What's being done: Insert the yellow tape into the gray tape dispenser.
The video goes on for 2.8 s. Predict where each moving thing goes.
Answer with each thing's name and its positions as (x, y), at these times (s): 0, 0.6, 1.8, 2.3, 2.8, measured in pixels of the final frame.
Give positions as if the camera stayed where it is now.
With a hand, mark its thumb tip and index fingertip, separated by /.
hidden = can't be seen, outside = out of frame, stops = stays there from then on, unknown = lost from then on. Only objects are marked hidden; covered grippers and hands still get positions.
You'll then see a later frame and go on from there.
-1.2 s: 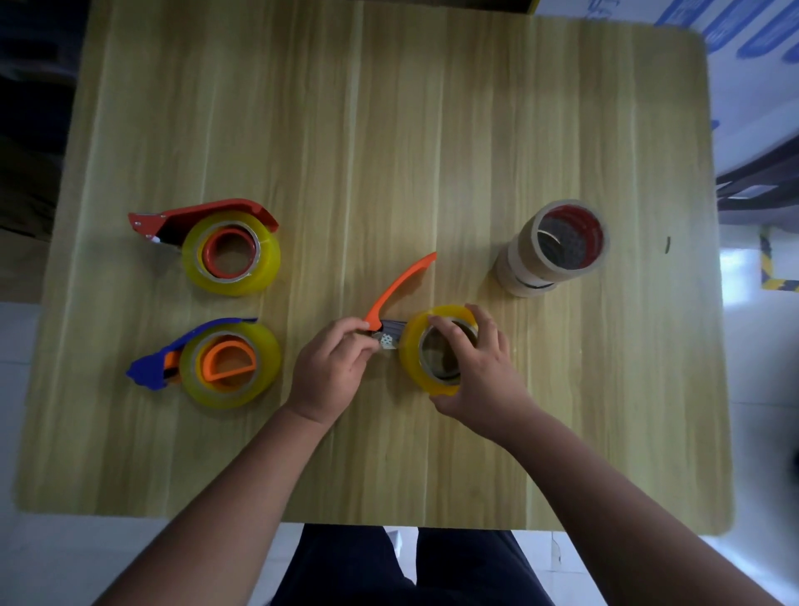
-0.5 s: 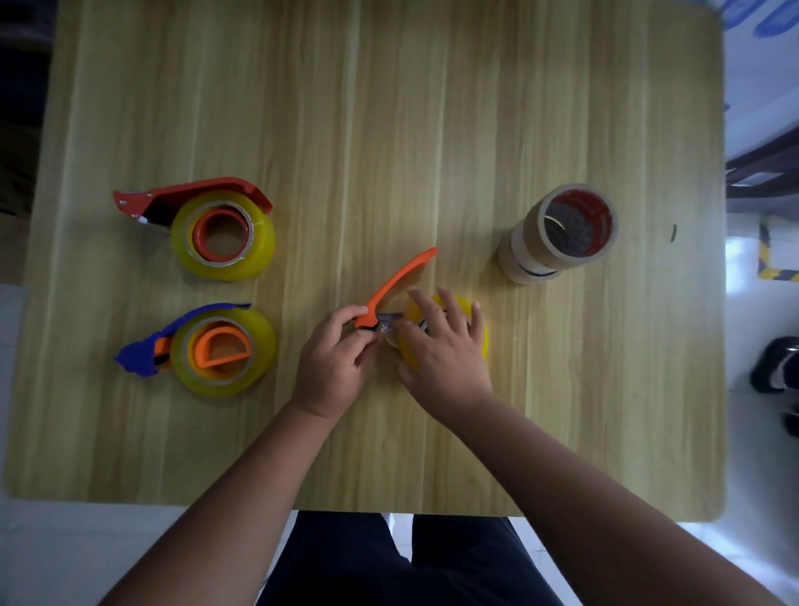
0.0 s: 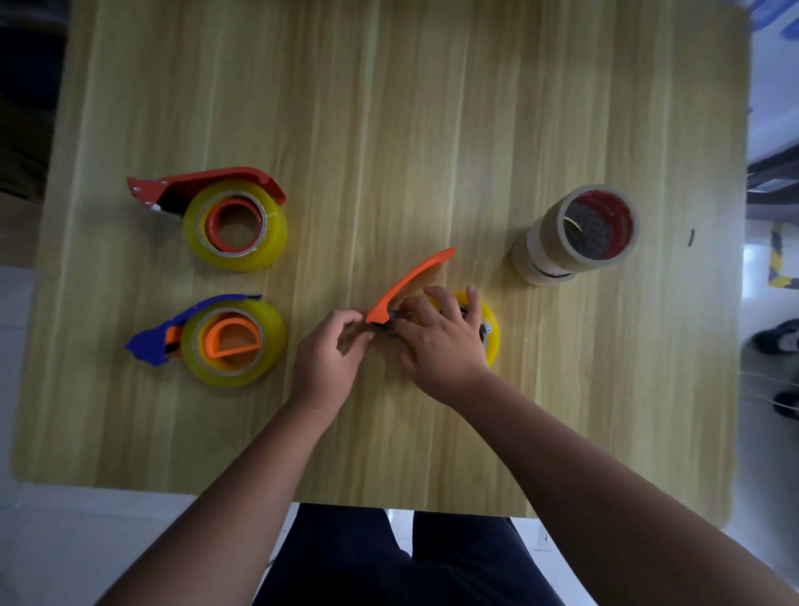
gray tape dispenser with orange handle: (398, 317) (400, 316) (398, 313) (416, 318) (414, 305)
left hand: (368, 334)/(357, 320) (375, 337)/(366, 316) (373, 334)/(362, 309) (377, 333)/(387, 304) (391, 303)/(404, 277)
right hand: (399, 338)/(393, 326) (401, 326)/(400, 327) (399, 316)/(399, 314) (476, 346)/(502, 300) (453, 369)/(484, 297)

